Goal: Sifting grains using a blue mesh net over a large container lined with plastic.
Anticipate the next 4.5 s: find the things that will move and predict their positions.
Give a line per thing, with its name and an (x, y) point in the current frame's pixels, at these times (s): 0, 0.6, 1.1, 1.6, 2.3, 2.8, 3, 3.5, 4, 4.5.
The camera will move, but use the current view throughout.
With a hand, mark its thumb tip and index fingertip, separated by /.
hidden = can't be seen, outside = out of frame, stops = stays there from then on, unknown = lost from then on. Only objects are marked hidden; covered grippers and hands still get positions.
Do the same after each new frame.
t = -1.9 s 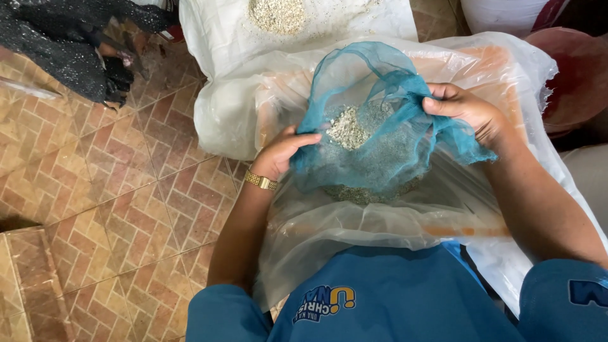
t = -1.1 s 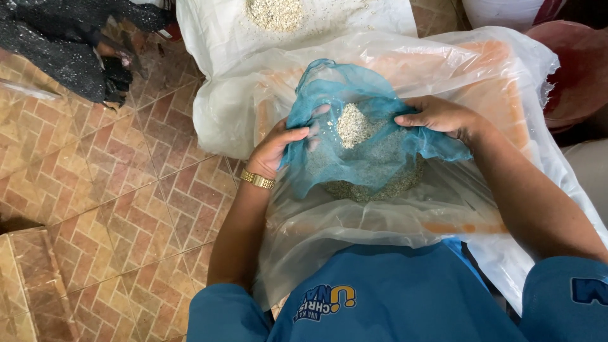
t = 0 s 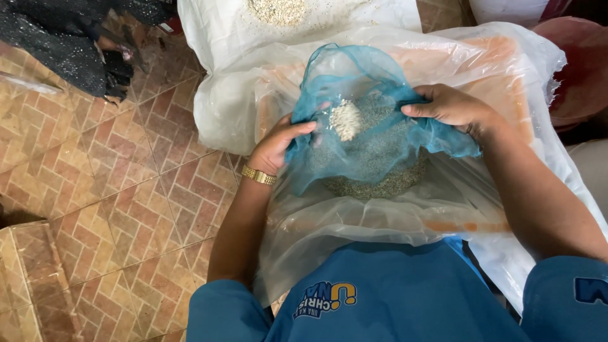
blue mesh net with grains: (363, 123) (370, 122) (367, 122) (361, 123) (366, 127) (370, 120) (362, 120) (361, 124) (372, 123) (375, 119)
left hand: (318, 125)/(320, 118) (324, 135)/(321, 119) (323, 132)/(321, 131) (316, 125)/(317, 113) (317, 128)/(316, 128) (323, 136)/(324, 125) (319, 131)/(319, 121) (302, 118)/(305, 109) (318, 137)/(319, 118) (328, 151)/(326, 132)
right hand: (401, 110)/(401, 105) (410, 112)/(398, 102) (408, 115)/(392, 106) (404, 121)/(408, 113) (417, 124)/(395, 116) (423, 112)/(402, 101) (404, 116)/(406, 113) (399, 119)/(399, 115) (428, 116)/(406, 104) (427, 77)/(414, 68)

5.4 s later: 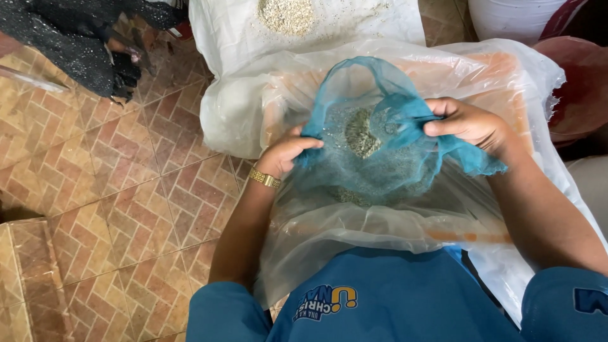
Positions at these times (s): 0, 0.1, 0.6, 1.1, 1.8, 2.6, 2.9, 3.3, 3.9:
left hand: (322, 146)/(320, 129) (325, 150)/(321, 131) (324, 140)/(329, 119) (320, 136)/(320, 115) (316, 110)/(321, 121) (313, 113)/(328, 109) (335, 161)/(331, 138) (324, 147)/(325, 132) (318, 128)/(315, 129)
right hand: (418, 133)/(401, 123) (430, 129)/(412, 119) (412, 130)/(397, 124) (409, 128)/(415, 123) (408, 130)/(398, 120) (405, 130)/(396, 119) (415, 113)/(405, 106) (430, 97)/(417, 91) (408, 122)/(404, 114)

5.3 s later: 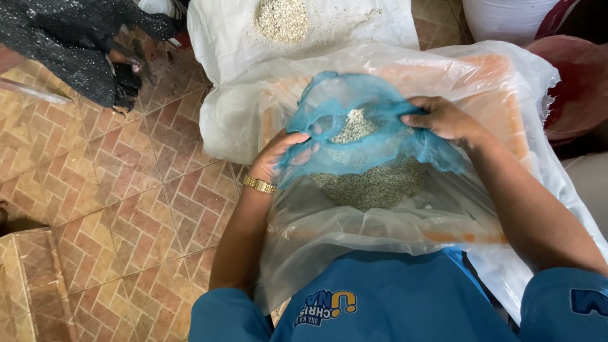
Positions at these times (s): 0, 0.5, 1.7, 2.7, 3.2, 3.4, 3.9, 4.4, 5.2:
left hand: (315, 134)/(316, 126) (326, 135)/(322, 138) (324, 125)/(326, 133) (318, 127)/(334, 118) (325, 133)/(326, 139) (323, 140)/(322, 140) (316, 127)/(329, 119) (302, 119)/(320, 106) (326, 134)/(327, 134)
right hand: (402, 124)/(398, 116) (418, 106)/(415, 97) (395, 129)/(392, 125) (400, 132)/(400, 129) (405, 138)/(397, 131) (419, 135)/(406, 124) (394, 137)/(390, 133) (403, 136)/(408, 136) (400, 135)/(392, 128)

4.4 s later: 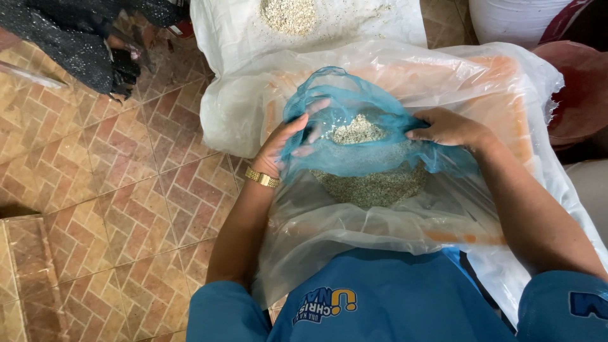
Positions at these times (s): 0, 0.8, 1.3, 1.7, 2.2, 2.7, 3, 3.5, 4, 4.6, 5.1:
blue mesh net with grains: (361, 127) (365, 130) (360, 127) (363, 129) (372, 130) (358, 129) (357, 127) (373, 131) (359, 132) (361, 141) (376, 137)
left hand: (309, 114)/(327, 102) (331, 130)/(332, 131) (315, 118)/(332, 110) (323, 122)/(326, 130) (327, 132)/(331, 135) (315, 119)/(331, 109) (315, 118)/(328, 112) (325, 134)/(332, 133) (324, 118)/(332, 128) (313, 118)/(323, 117) (326, 136)/(334, 129)
right hand: (408, 135)/(412, 136) (407, 134)/(399, 127) (404, 131)/(410, 131) (400, 132)/(399, 130) (428, 129)/(415, 119) (405, 132)/(408, 132) (401, 134)/(400, 131) (431, 132)/(421, 125) (402, 133)/(400, 128) (404, 154)/(410, 155) (440, 144)/(440, 147)

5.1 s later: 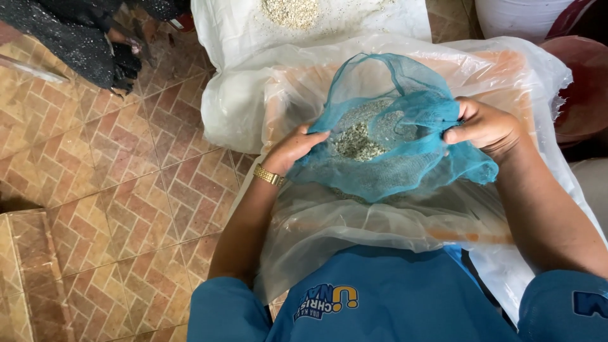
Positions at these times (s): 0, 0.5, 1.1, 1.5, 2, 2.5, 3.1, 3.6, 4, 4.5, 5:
blue mesh net with grains: (380, 133) (365, 127) (362, 126) (379, 132) (367, 130) (364, 122) (379, 121) (362, 121) (362, 125) (380, 131) (366, 123)
left hand: (330, 132)/(338, 124) (322, 119)/(338, 115) (317, 112)/(331, 105) (330, 132)/(323, 128) (328, 121)/(342, 123) (315, 101)/(315, 110) (324, 122)/(333, 123) (316, 111)/(333, 107) (308, 105)/(323, 100) (326, 129)/(332, 132) (320, 118)/(334, 116)
right hand: (446, 140)/(446, 144) (417, 133)/(413, 133) (407, 141)/(412, 142) (446, 140)/(440, 141) (412, 140)/(418, 143) (410, 128)/(411, 126) (442, 123)/(429, 115) (411, 132)/(405, 113) (411, 135)/(415, 132) (437, 127)/(429, 120) (415, 132)/(405, 130)

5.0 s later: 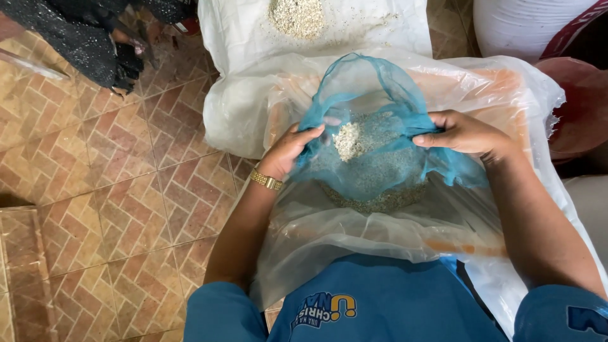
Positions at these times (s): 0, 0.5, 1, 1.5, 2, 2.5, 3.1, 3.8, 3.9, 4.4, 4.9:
blue mesh net with grains: (369, 133) (368, 140) (380, 151) stops
left hand: (324, 126)/(338, 124) (318, 127)/(327, 130) (333, 152)/(337, 155) (336, 155)/(338, 147) stops
right hand: (416, 143)/(406, 141) (422, 148)/(430, 150) (413, 126)/(412, 110) (379, 168)/(378, 157) (390, 145)/(388, 144) (386, 169)/(384, 159) (381, 143)/(390, 142) (371, 166)/(370, 162) (378, 158)/(379, 154) (377, 143)/(386, 143) (380, 145)/(387, 141)

